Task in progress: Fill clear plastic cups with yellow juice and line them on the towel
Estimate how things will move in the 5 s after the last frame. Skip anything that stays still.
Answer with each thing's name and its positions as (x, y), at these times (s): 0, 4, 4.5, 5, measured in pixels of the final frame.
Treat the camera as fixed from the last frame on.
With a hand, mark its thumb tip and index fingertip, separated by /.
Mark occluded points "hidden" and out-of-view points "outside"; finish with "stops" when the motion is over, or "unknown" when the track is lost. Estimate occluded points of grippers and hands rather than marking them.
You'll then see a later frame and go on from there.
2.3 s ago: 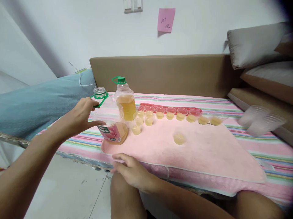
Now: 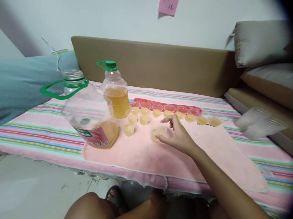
clear plastic cup: (157, 134) (143, 126) stops
stack of empty clear plastic cups: (264, 129) (264, 129) (267, 126) (276, 124)
right hand: (158, 133)/(165, 123) (245, 133)/(278, 134) (247, 132)/(282, 134) (253, 131)/(289, 135)

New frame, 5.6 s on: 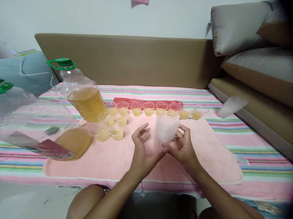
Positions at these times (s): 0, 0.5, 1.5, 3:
stack of empty clear plastic cups: (166, 130) (159, 131) (156, 134) (157, 135)
left hand: (167, 149)/(146, 128) (162, 144)/(140, 123) (161, 143)/(140, 122) (163, 144)/(142, 121)
right hand: (162, 144)/(176, 127) (158, 144)/(167, 128) (154, 145)/(162, 130) (162, 146)/(175, 115)

